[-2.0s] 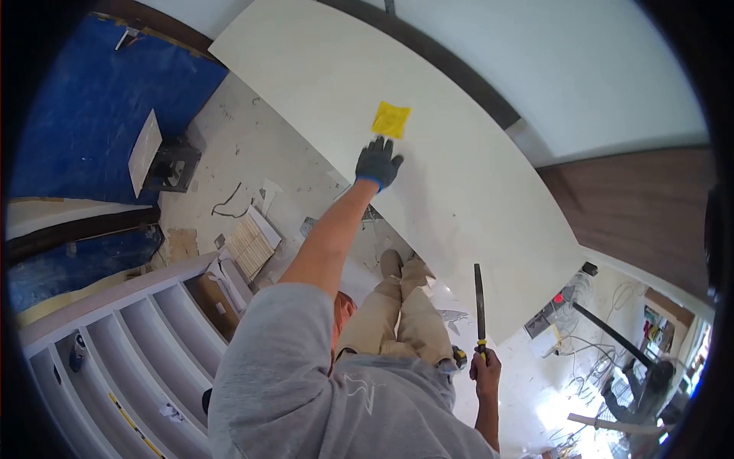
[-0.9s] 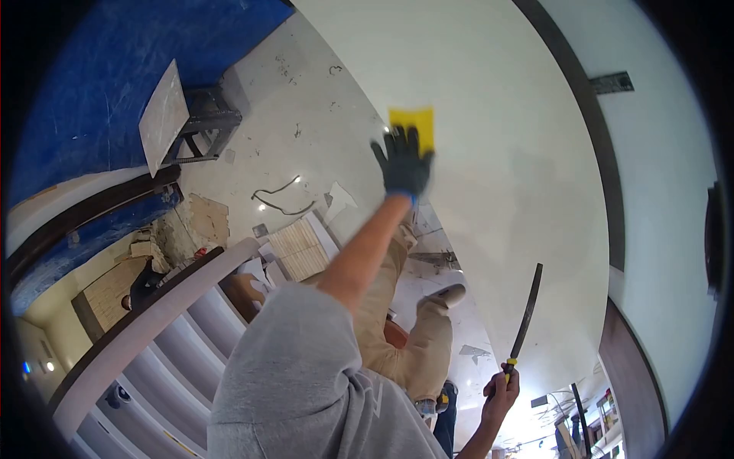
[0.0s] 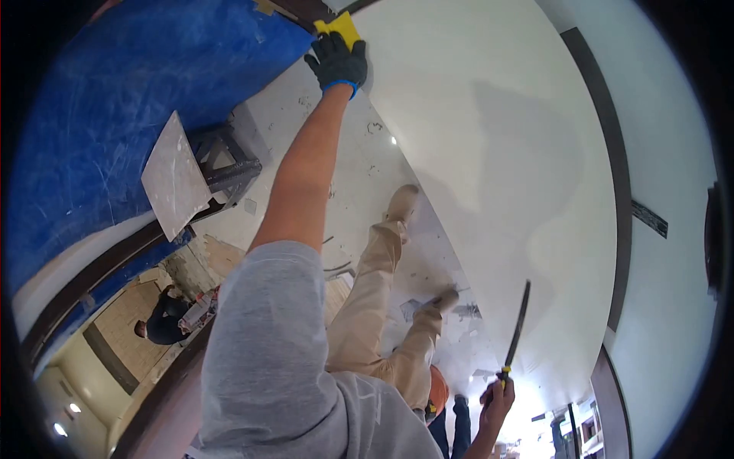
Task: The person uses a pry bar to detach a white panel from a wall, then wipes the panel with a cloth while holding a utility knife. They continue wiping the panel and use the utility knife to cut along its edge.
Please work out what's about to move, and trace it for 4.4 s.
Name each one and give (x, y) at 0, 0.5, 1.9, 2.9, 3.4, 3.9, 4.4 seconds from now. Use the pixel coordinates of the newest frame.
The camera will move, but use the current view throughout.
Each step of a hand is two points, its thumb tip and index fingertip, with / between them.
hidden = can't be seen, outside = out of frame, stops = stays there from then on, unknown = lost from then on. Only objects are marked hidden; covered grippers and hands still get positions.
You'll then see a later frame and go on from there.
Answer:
yellow sandpaper sheet: (338, 32) (385, 49) (506, 372) (519, 395) (538, 406) stops
metal file with black and yellow handle: (513, 347) (511, 339) (433, 413) (486, 423) (511, 421) stops
left hand: (366, 45)/(335, 34) (398, 75)/(375, 57) (493, 367)/(504, 368) (510, 393)/(518, 391) (532, 401)/(540, 402) stops
right hand: (497, 379)/(496, 375) (488, 378)/(489, 369) (420, 424)/(417, 421) (482, 429)/(483, 424) (509, 425)/(514, 421) stops

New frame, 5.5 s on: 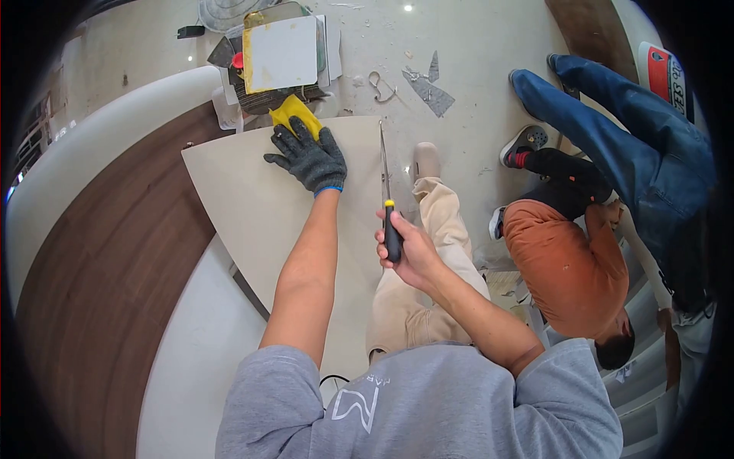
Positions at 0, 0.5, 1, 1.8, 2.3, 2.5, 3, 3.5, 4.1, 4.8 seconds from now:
yellow sandpaper sheet: (295, 117) (294, 117) (294, 117) (294, 118) (294, 119) (295, 119) (294, 119) (293, 118) (294, 120) (327, 233)
metal file with black and yellow handle: (388, 193) (392, 204) (388, 195) (388, 203) (387, 206) (386, 208) (386, 213) (385, 223) (385, 239) (387, 282)
right hand: (396, 211)/(379, 214) (394, 226)/(395, 209) (388, 214)/(390, 196) (390, 217)/(392, 199) (388, 220)/(391, 201) (388, 225)/(389, 207) (388, 238)/(389, 220) (386, 242)/(387, 228) (385, 254)/(387, 241) (386, 292)/(388, 276)

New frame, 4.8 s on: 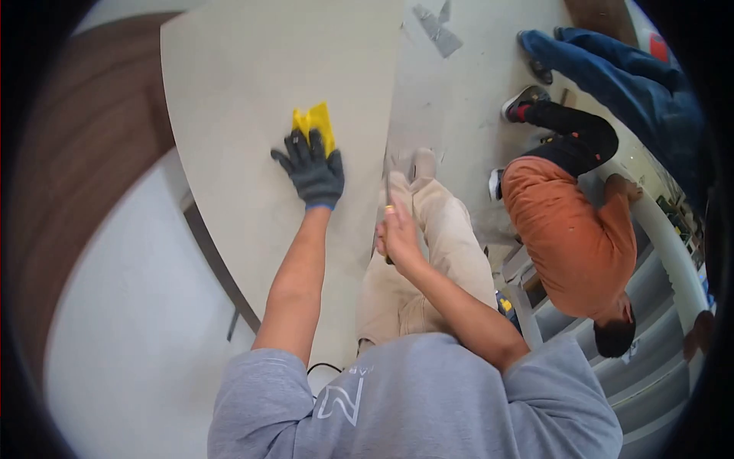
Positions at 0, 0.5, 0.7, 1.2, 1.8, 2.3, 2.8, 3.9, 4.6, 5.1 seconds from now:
yellow sandpaper sheet: (313, 129) (314, 127) (316, 124) (336, 173) (339, 235) (339, 234) (339, 233) (342, 284) (369, 277) (318, 281)
metal file with black and yellow handle: (388, 197) (380, 221) (380, 233) (387, 268) (376, 257) (377, 249) (373, 280) (386, 326) (415, 320) (373, 317)
left hand: (336, 152)/(314, 128) (336, 151)/(313, 127) (337, 146)/(315, 123) (353, 195)/(335, 178) (349, 247)/(336, 234) (350, 248)/(339, 235) (350, 248)/(338, 235) (350, 293)/(342, 285) (370, 289)/(366, 281) (335, 283)/(318, 282)
right hand: (388, 209)/(389, 193) (381, 228)/(383, 214) (380, 241)/(383, 226) (385, 280)/(385, 262) (376, 265)/(378, 248) (376, 257)/(380, 238) (373, 286)/(376, 269) (383, 336)/(387, 319) (411, 331)/(415, 318) (373, 326)/(373, 312)

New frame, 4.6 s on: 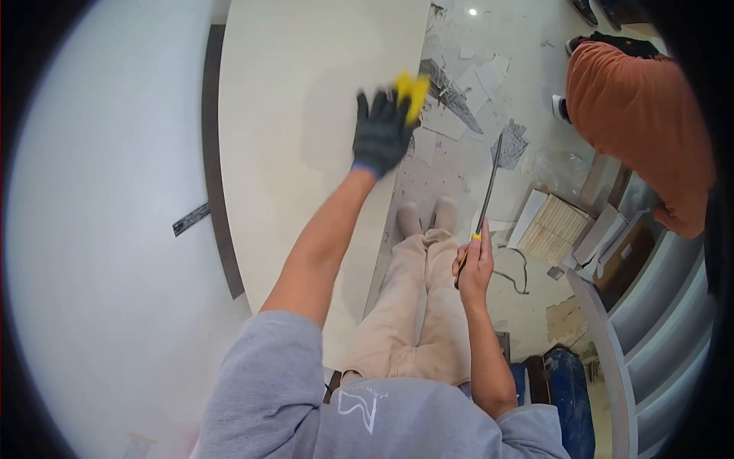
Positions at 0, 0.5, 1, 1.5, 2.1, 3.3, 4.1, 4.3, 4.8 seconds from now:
yellow sandpaper sheet: (409, 96) (326, 97) (327, 98) (326, 98) (326, 98) (358, 139) (359, 227) stops
metal file with black and yellow handle: (483, 216) (404, 180) (408, 137) (408, 158) (403, 178) (378, 270) (375, 274) (371, 292) (366, 307)
left hand: (407, 132)/(404, 105) (352, 116)/(326, 98) (352, 117)/(325, 98) (354, 120)/(327, 100) (353, 117)/(326, 97) (366, 157)/(350, 136) (364, 249)/(357, 230) stops
right hand: (474, 237)/(482, 217) (401, 196)/(406, 178) (403, 139)/(411, 130) (403, 161)/(410, 151) (399, 169)/(412, 159) (377, 272)/(385, 254) (375, 273)/(384, 255) (373, 293)/(382, 275) (366, 307)/(373, 292)

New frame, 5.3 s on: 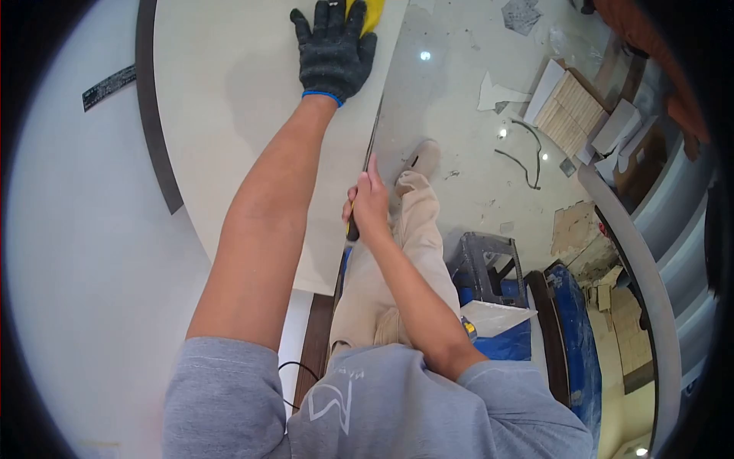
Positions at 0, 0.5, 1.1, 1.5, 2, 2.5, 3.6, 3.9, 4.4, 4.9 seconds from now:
yellow sandpaper sheet: (365, 11) (345, 78) (332, 127) (332, 126) (335, 139) (336, 144) (324, 210) stops
metal file with black and yellow handle: (366, 170) (360, 201) (356, 205) (352, 232) (347, 252) (345, 266) (341, 281) (340, 290) stops
left hand: (371, 31)/(352, 2) (352, 108)/(340, 80) (341, 152)/(330, 125) (341, 154)/(331, 127) (340, 153)/(326, 129) (340, 151)/(322, 125) (332, 228)/(323, 212) stops
right hand: (365, 176)/(373, 154) (357, 210)/(365, 186) (355, 218)/(361, 196) (350, 241)/(357, 218) (345, 258)/(352, 238) (342, 269)/(347, 250) (338, 287)/(343, 269) (338, 292)/(343, 275) (336, 294)/(342, 279) (335, 300)/(339, 286)

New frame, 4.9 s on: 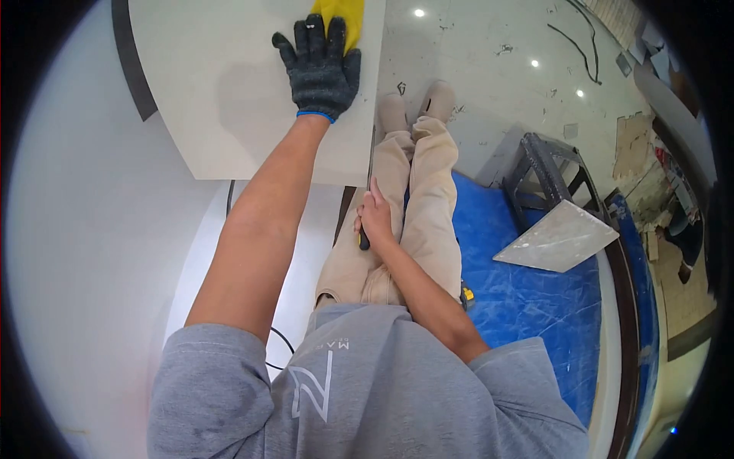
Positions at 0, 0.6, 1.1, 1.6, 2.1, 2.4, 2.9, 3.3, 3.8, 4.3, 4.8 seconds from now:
yellow sandpaper sheet: (339, 17) (339, 16) (338, 18) (338, 19) (339, 19) (340, 19) (343, 19) (342, 20) (343, 21) (341, 22) (370, 67)
metal file with black and yellow handle: (368, 189) (370, 195) (368, 190) (367, 198) (375, 143) (375, 154) (368, 203) (369, 199) (384, 87) (415, 40) (574, 154)
left hand: (356, 52)/(339, 17) (354, 52)/(337, 19) (355, 51)/(338, 18) (354, 51)/(337, 18) (356, 53)/(340, 21) (356, 53)/(340, 21) (354, 50)/(332, 14) (356, 53)/(339, 23) (356, 53)/(343, 21) (356, 54)/(340, 23) (393, 90)/(374, 60)
right hand: (367, 197)/(373, 178) (366, 203)/(370, 183) (367, 198)/(372, 182) (364, 207)/(370, 188) (371, 151)/(378, 126) (370, 164)/(377, 140) (368, 204)/(375, 183) (368, 203)/(373, 185) (387, 82)/(393, 62) (422, 45)/(427, 24) (566, 164)/(571, 147)

